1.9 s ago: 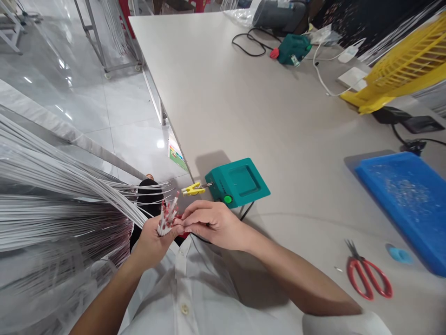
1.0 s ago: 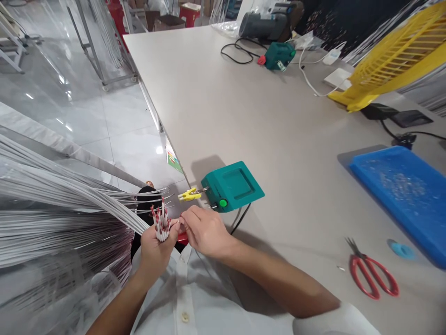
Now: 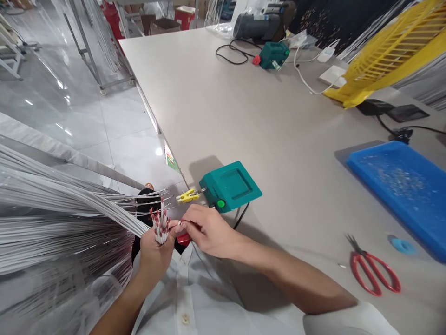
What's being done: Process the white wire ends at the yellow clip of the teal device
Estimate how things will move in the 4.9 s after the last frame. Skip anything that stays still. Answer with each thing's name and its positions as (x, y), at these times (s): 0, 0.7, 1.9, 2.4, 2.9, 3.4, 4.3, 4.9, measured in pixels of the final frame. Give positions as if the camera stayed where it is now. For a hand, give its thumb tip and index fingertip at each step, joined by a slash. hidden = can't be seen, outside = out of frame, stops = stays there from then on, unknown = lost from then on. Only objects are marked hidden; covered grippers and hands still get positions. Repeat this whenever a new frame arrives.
bundle of white wires with red tips: (161, 234) (157, 235) (158, 234) (156, 231) (157, 224) (160, 214) (163, 213) (158, 219)
left hand: (178, 227)/(180, 226) (180, 227)/(180, 234) (179, 226)/(180, 228) (177, 225)/(179, 228) (174, 218)/(170, 205) (177, 209)/(173, 196) (181, 209)/(175, 197) (177, 214)/(171, 200)
right hand: (184, 224)/(185, 232) (183, 223)/(177, 228) (182, 225)/(184, 230) (183, 223)/(179, 220) (191, 213)/(187, 207) (195, 197)/(195, 196) (193, 204)/(188, 188) (185, 207)/(182, 192)

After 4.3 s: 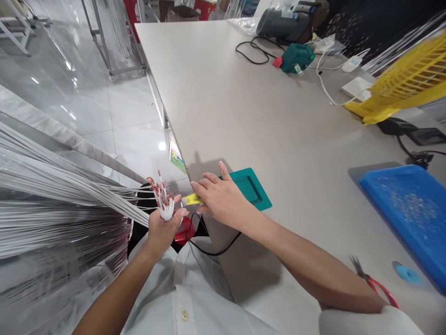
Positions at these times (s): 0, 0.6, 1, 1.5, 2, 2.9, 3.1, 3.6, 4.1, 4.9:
bundle of white wires with red tips: (166, 211) (160, 217) (165, 230) (167, 228) (163, 216) (165, 213) (162, 215) (155, 233) (158, 227) (149, 220)
left hand: (185, 210)/(179, 196) (181, 215)/(175, 199) (187, 221)/(183, 205) (186, 221)/(181, 205) (183, 213)/(177, 198) (183, 211)/(178, 199) (181, 213)/(176, 199) (177, 225)/(172, 222) (180, 226)/(181, 224) (171, 215)/(176, 210)
right hand: (198, 206)/(194, 189) (190, 209)/(188, 192) (187, 210)/(188, 217) (187, 214)/(189, 219) (201, 197)/(199, 196) (195, 208)/(193, 187) (193, 210)/(194, 187) (184, 226)/(178, 218) (193, 236)/(189, 243) (189, 221)/(189, 231)

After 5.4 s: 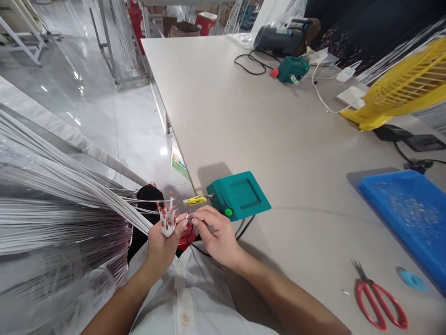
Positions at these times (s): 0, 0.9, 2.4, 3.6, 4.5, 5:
bundle of white wires with red tips: (168, 227) (163, 229) (166, 232) (154, 228) (159, 233) (158, 232)
left hand: (185, 221)/(186, 214) (183, 221)/(185, 225) (184, 228)/(185, 228) (177, 228)/(176, 228) (181, 230)/(182, 230) (181, 228)/(182, 230)
right hand: (196, 219)/(189, 221) (190, 217)/(188, 227) (192, 223)/(187, 221) (182, 226)/(182, 228) (187, 222)/(183, 229) (189, 222)/(184, 227)

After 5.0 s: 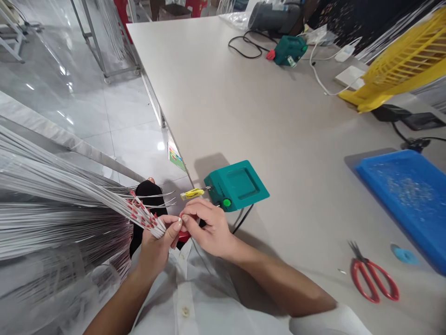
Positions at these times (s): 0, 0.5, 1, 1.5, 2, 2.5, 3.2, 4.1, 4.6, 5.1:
bundle of white wires with red tips: (156, 228) (157, 221) (157, 228) (158, 226) (158, 227) (158, 226) (159, 226) (163, 231) (160, 228) (162, 219)
left hand: (178, 223)/(180, 224) (176, 216)/(177, 217) (180, 222)/(181, 223) (179, 221)/(180, 223) (179, 221)/(181, 221) (179, 222)/(180, 223) (180, 221)/(181, 222) (182, 225)/(185, 227) (179, 219)/(174, 208) (181, 213)/(177, 200)
right hand: (186, 216)/(182, 222) (195, 221)/(187, 216) (189, 216)/(184, 225) (187, 218)/(181, 220) (187, 213)/(186, 221) (184, 214)/(182, 222) (187, 217)/(183, 221) (190, 223)/(186, 224) (191, 215)/(188, 222) (201, 197)/(194, 190)

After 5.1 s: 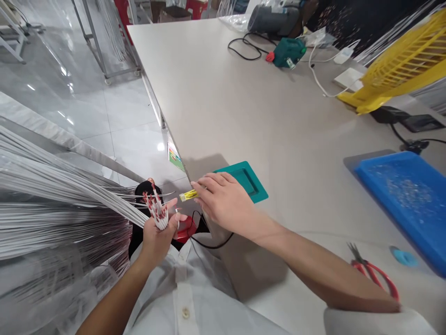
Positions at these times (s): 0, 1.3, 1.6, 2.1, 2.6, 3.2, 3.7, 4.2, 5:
bundle of white wires with red tips: (161, 220) (163, 209) (155, 215) (155, 223) (158, 220) (157, 224) (159, 224) (168, 226) (163, 222)
left hand: (180, 214)/(176, 200) (181, 204)/(176, 193) (173, 208)/(171, 207) (178, 219)/(178, 223) (181, 218)/(181, 214) (178, 216)/(182, 212) (180, 216)/(184, 214) (189, 226)/(189, 232) (186, 222)/(188, 224)
right hand: (200, 198)/(193, 191) (196, 203)/(188, 180) (188, 209)/(184, 190) (182, 219)/(177, 218) (196, 224)/(187, 217) (189, 213)/(192, 222) (188, 218)/(181, 222) (190, 221)/(188, 228) (194, 219)/(185, 217)

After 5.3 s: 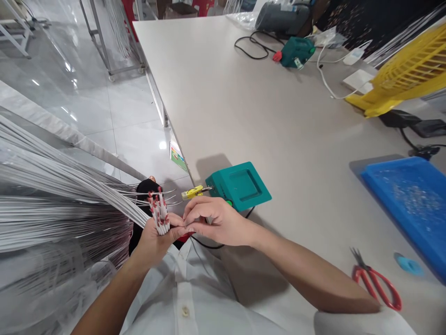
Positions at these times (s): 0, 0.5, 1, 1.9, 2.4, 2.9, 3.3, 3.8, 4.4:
bundle of white wires with red tips: (162, 224) (160, 222) (161, 225) (169, 227) (161, 223) (167, 226) (163, 226) (164, 220) (166, 207)
left hand: (187, 228)/(186, 233) (184, 221)/(185, 224) (183, 222)/(186, 222) (189, 224)/(192, 225) (180, 216)/(182, 217) (187, 221)/(189, 223) (184, 221)/(188, 220) (183, 215)/(182, 214) (185, 206)/(180, 193)
right hand: (189, 227)/(187, 232) (186, 216)/(183, 220) (191, 216)/(186, 223) (190, 220)/(190, 225) (195, 225)/(193, 229) (191, 218)/(188, 221) (189, 217)/(191, 224) (198, 212)/(194, 209) (205, 188)/(200, 195)

